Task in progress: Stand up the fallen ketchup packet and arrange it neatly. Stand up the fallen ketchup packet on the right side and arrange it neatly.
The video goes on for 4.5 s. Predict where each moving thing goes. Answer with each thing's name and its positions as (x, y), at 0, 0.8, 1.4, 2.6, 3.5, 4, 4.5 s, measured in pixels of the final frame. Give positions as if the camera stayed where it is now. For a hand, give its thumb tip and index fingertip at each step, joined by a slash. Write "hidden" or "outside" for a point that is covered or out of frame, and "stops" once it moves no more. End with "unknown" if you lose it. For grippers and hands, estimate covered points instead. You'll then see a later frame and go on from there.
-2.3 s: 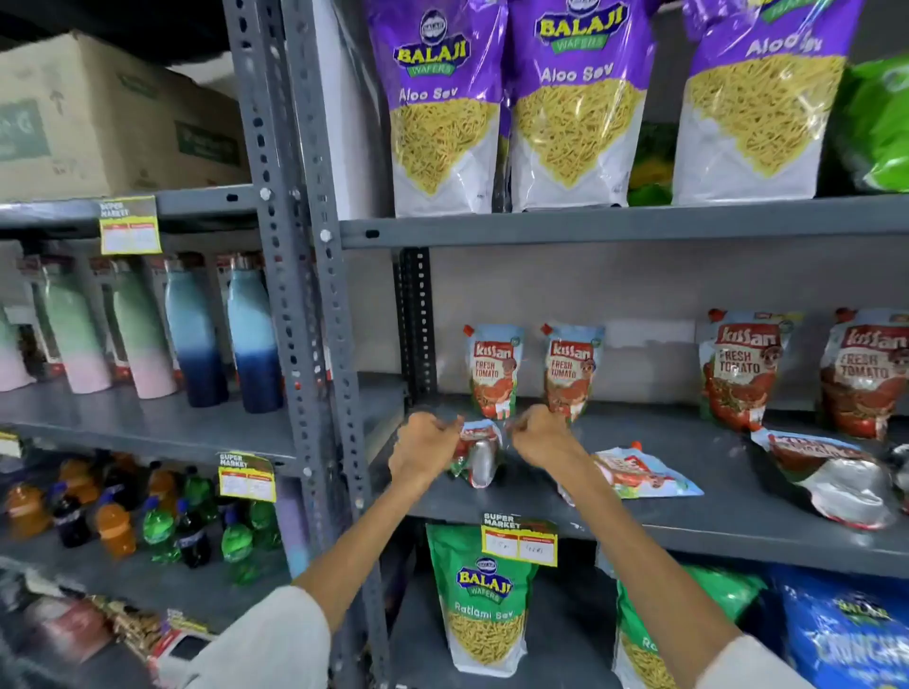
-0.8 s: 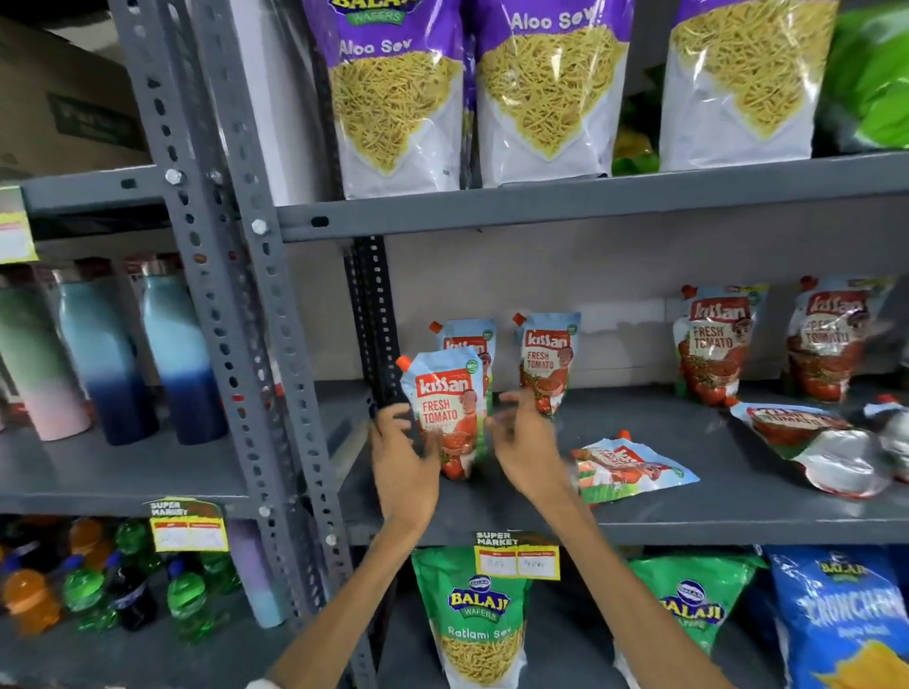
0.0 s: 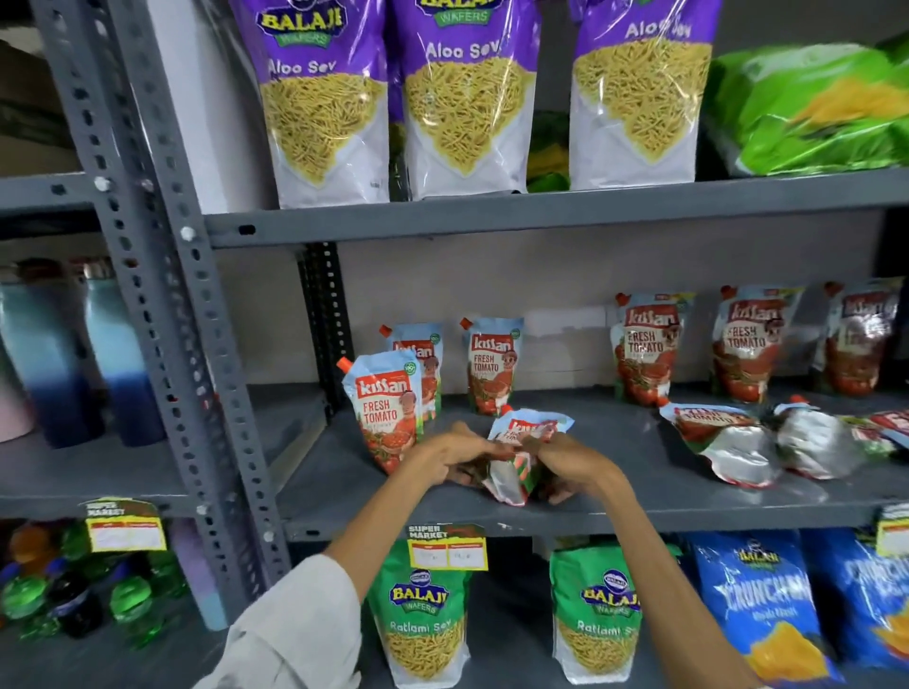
small Kissan ketchup pouch: (520, 453) (483, 403) stops
large Kissan ketchup pouch: (721, 442) (721, 442) (731, 439) (654, 389) (664, 389) stops
large Kissan ketchup pouch: (818, 440) (818, 440) (818, 440) (818, 440) (804, 437) (819, 396) (779, 381)
left hand: (516, 453)/(497, 458) (489, 452)/(439, 415) (707, 399)/(663, 416) (666, 431)/(635, 388) (830, 413)/(798, 419) (845, 408)/(797, 381) (787, 402)/(741, 382)
right hand: (519, 437)/(519, 457) (507, 424)/(522, 411) (769, 422)/(788, 454) (687, 429)/(692, 385) (881, 441)/(872, 438) (869, 407)/(843, 389) (815, 410)/(807, 364)

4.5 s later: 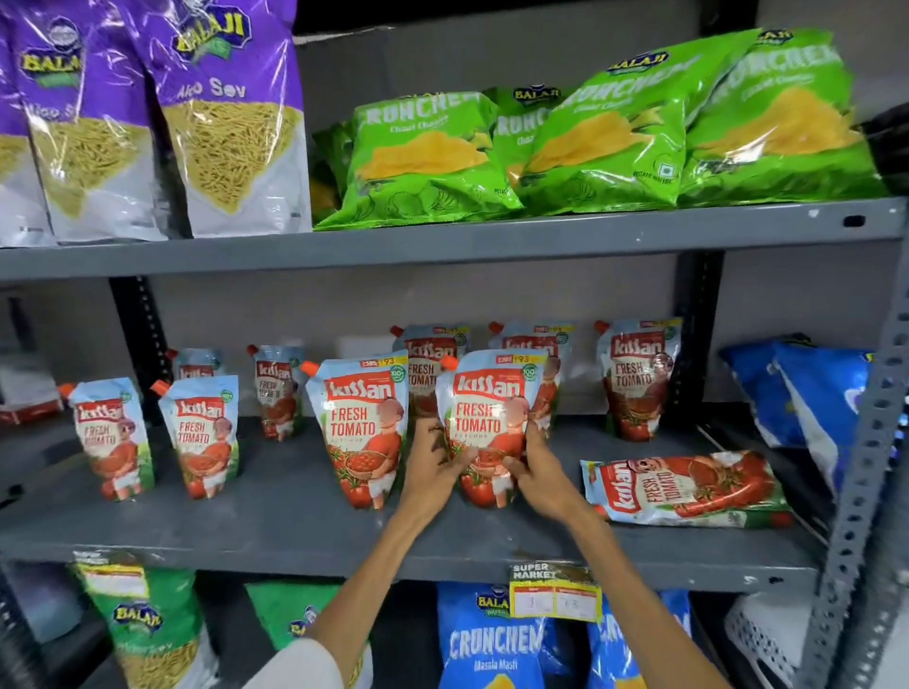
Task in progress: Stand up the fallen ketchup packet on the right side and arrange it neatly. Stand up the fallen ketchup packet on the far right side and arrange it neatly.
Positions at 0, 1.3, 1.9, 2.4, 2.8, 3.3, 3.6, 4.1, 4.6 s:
large Kissan ketchup pouch: (489, 425) (500, 424) (500, 424) (500, 424) (500, 424) (500, 424) (488, 423) (544, 426) (556, 430)
large Kissan ketchup pouch: (685, 489) (643, 446) (625, 431) (676, 426) (689, 427) (702, 430) stops
left hand: (476, 449)/(449, 424) (660, 470)/(648, 455) (649, 490)/(608, 437) (693, 492)/(672, 445) (699, 496)/(674, 448) (507, 443)/(486, 429) (475, 469)/(450, 437) (535, 471)/(512, 448) (500, 454)/(480, 424)
right hand: (506, 458)/(513, 410) (687, 421)/(688, 421) (652, 447)/(662, 431) (694, 456)/(704, 447) (704, 460)/(750, 433) (565, 433)/(595, 406) (488, 460)/(509, 417) (550, 464)/(564, 435) (560, 430)/(588, 418)

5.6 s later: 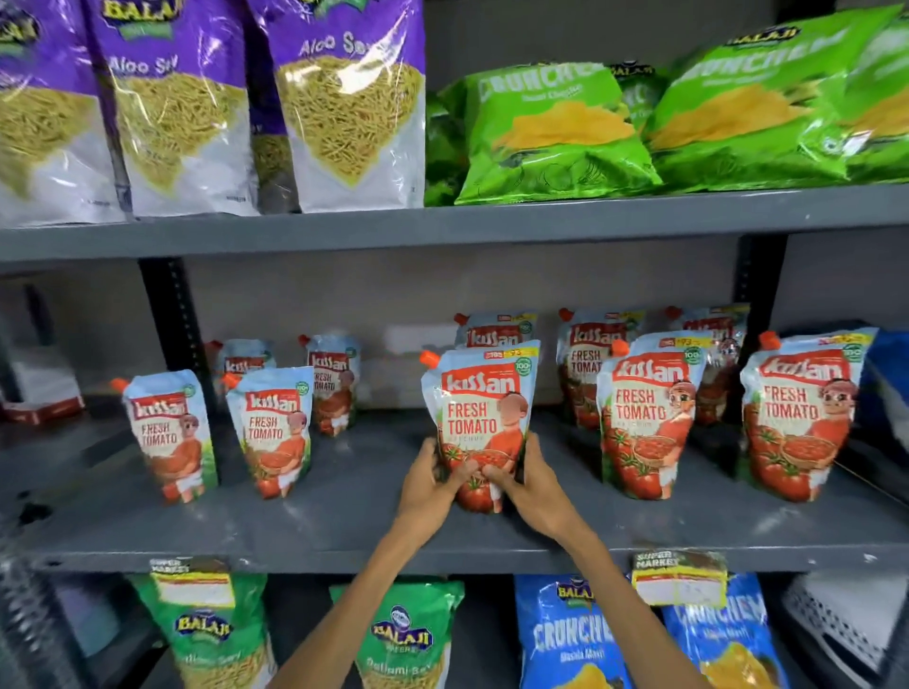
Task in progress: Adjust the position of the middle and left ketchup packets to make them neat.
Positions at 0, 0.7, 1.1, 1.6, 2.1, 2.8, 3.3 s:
small Kissan ketchup pouch: (273, 429) (273, 429) (273, 429) (282, 426) (310, 429) stops
large Kissan ketchup pouch: (480, 423) (513, 415) stops
left hand: (475, 463)/(461, 446) (503, 449)/(450, 414) (362, 431)/(336, 410) (270, 460)/(261, 435) (290, 465)/(287, 449) (146, 474)/(122, 449) (156, 484)/(160, 461)
right hand: (488, 468)/(506, 442) (522, 447)/(577, 401) (409, 431)/(430, 396) (271, 464)/(300, 436) (303, 465)/(320, 445) (216, 452)/(217, 449) (180, 476)/(199, 458)

